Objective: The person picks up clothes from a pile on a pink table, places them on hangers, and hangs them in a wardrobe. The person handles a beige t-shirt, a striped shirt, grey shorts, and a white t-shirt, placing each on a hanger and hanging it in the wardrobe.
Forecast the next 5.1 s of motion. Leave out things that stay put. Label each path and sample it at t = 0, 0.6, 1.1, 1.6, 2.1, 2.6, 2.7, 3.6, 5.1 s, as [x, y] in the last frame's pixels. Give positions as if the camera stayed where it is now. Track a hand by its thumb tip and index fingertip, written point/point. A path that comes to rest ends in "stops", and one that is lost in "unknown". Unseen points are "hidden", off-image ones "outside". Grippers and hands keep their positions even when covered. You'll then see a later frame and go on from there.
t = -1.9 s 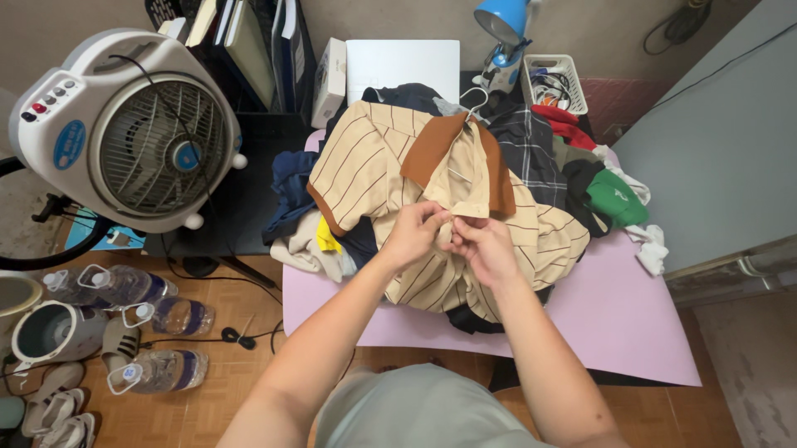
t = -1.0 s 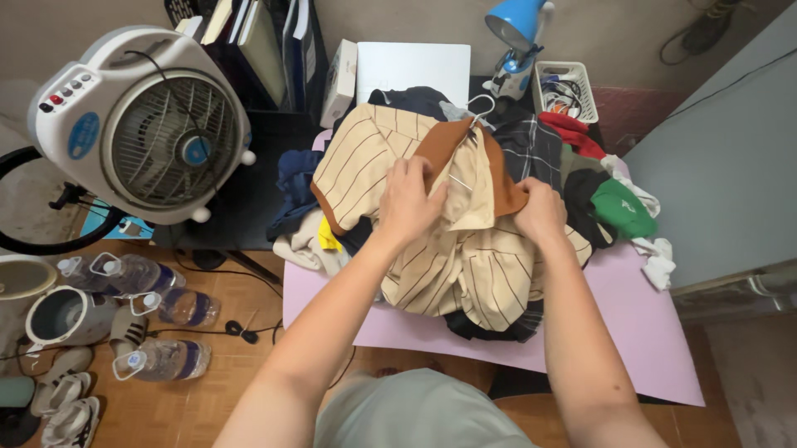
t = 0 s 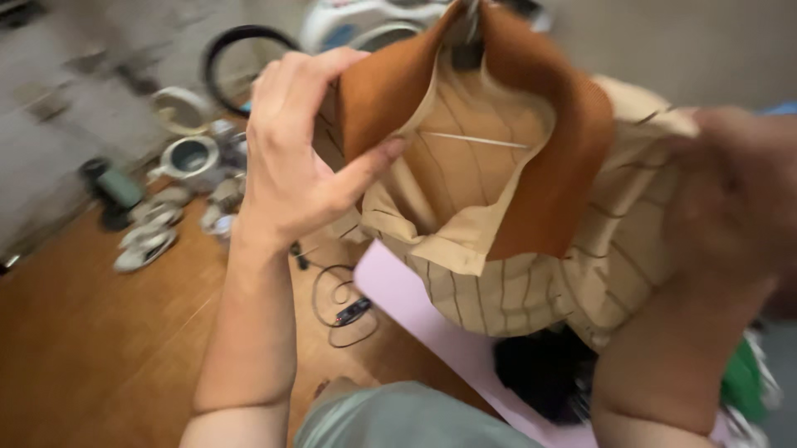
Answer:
beige striped polo shirt with brown collar: [486, 212] [65, 198] outside outside outside outside outside outside hidden
white wire hanger: [471, 75] outside outside outside outside outside outside hidden hidden
left hand: [392, 137]/[353, 63] outside outside outside outside outside outside unknown
right hand: [698, 124]/[684, 120] outside outside outside outside outside outside unknown

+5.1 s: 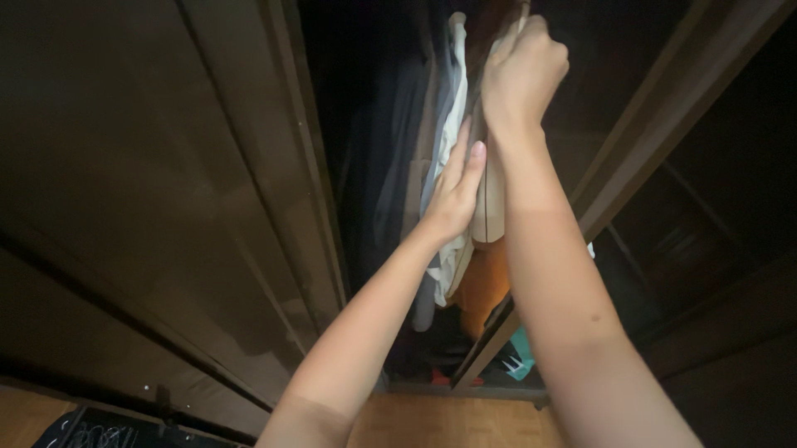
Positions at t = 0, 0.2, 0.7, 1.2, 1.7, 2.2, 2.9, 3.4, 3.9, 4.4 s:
beige striped polo shirt with brown collar: [488, 193] [489, 185] [493, 203] [478, 166] [470, 163] [470, 163] hidden hidden hidden hidden
left hand: [480, 146]/[465, 119] [481, 148]/[462, 119] [495, 156]/[468, 124] [481, 213]/[444, 165] [448, 300]/[451, 288] [369, 404]/[380, 386] outside outside unknown
right hand: [519, 14]/[516, 32] [514, 17]/[515, 29] [518, 27]/[528, 9] [469, 99]/[475, 90] [459, 270]/[468, 262] [402, 378]/[394, 378] outside outside unknown

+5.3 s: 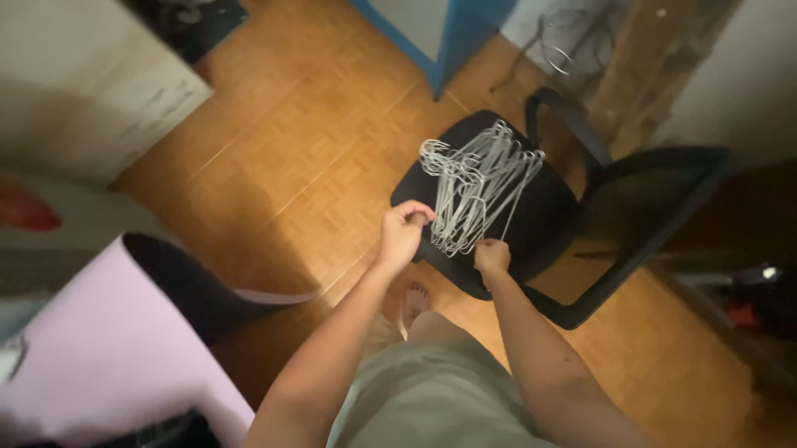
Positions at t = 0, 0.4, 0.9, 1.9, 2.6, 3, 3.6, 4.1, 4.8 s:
white wire hanger: [517, 199] [517, 199] [514, 200] [465, 108] [86, 401] outside outside outside outside
left hand: [422, 215]/[433, 218] [444, 215]/[452, 216] [446, 206]/[455, 208] [405, 153]/[410, 150] [15, 416]/[54, 393] outside outside outside outside
right hand: [476, 241]/[475, 243] [471, 243]/[475, 244] [463, 243]/[480, 249] [490, 168]/[485, 147] [229, 300]/[213, 300] outside outside outside outside

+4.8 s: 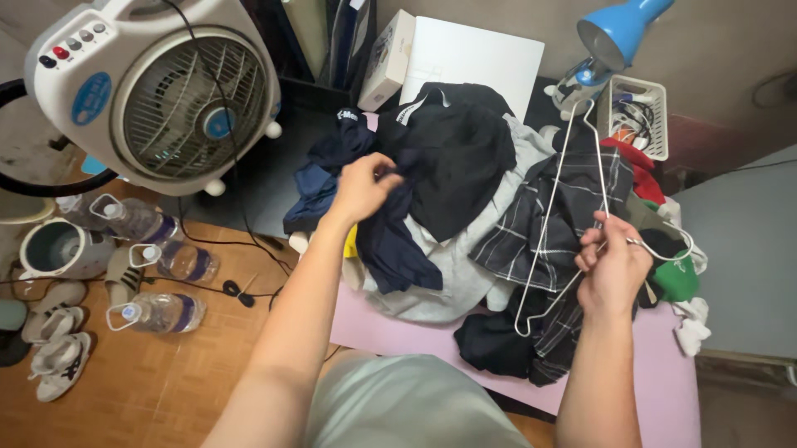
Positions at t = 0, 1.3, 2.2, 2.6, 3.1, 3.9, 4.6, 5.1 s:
white wire hanger: [579, 218] [551, 224] [592, 241] [589, 238] [581, 233] [602, 201] [342, 326] [320, 336]
navy garment with white lettering: [376, 205] [303, 192] stops
black garment: [455, 159] [463, 147] [367, 131] stops
grey drawstring shorts: [463, 261] [463, 261] [463, 261] [451, 228] [378, 222] [339, 407] outside [241, 442]
left hand: [391, 173]/[383, 159] [468, 220]/[460, 147] [409, 169]/[415, 136] [440, 195]/[428, 182] [341, 206]/[359, 175] outside/[302, 429] outside outside
right hand: [614, 220]/[603, 216] [581, 227]/[570, 222] [627, 241]/[617, 238] [623, 239]/[610, 234] [614, 225]/[605, 224] [638, 225]/[622, 223] [385, 279]/[379, 297] [343, 318]/[337, 324]

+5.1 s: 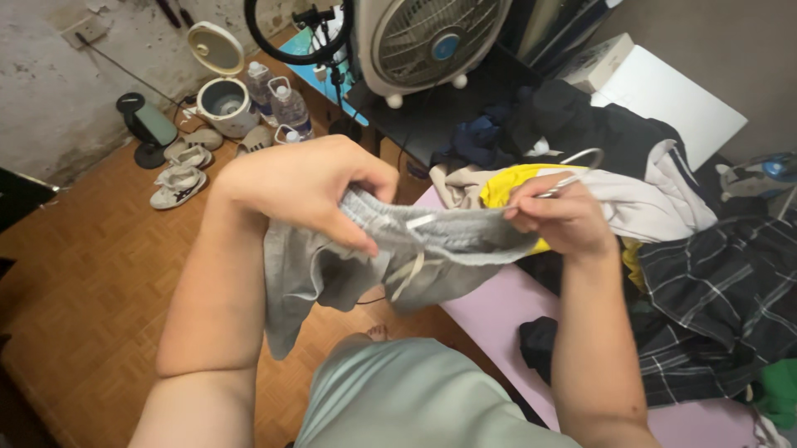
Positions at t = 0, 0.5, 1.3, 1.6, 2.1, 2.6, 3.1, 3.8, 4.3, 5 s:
white wire hanger: [498, 209] [564, 207] [506, 199] [450, 175] [307, 142] [95, 203] outside outside outside hidden
grey drawstring shorts: [392, 255] [582, 237] [439, 288] [348, 253] [238, 227] [91, 304] outside outside outside outside
left hand: [370, 256]/[366, 216] [420, 209]/[430, 160] [434, 219]/[438, 182] [364, 166]/[368, 161] [209, 156]/[210, 149] outside outside outside outside unknown
right hand: [530, 202]/[516, 208] [604, 214]/[594, 211] [505, 184]/[498, 183] [499, 170]/[491, 151] [432, 181]/[418, 173] [255, 180]/[253, 172] outside outside outside unknown

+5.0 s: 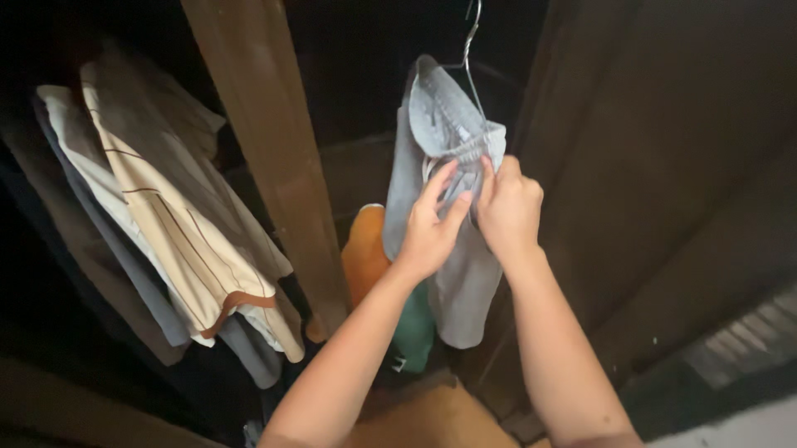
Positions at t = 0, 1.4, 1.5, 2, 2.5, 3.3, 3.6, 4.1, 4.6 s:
white wire hanger: [467, 93] [445, 2] outside [448, 6] hidden hidden hidden hidden hidden
grey drawstring shorts: [448, 205] [457, 137] [460, 137] [460, 138] [453, 127] [444, 149] [444, 149] hidden hidden
left hand: [467, 197]/[454, 163] [465, 129]/[457, 109] [464, 130]/[456, 112] [463, 140]/[454, 122] [461, 200]/[448, 176] [371, 327]/[372, 312] outside outside unknown
right hand: [485, 160]/[495, 177] [467, 16]/[475, 27] [468, 19]/[478, 31] [468, 37]/[486, 43] [462, 147]/[475, 156] [399, 341]/[392, 346] outside outside unknown

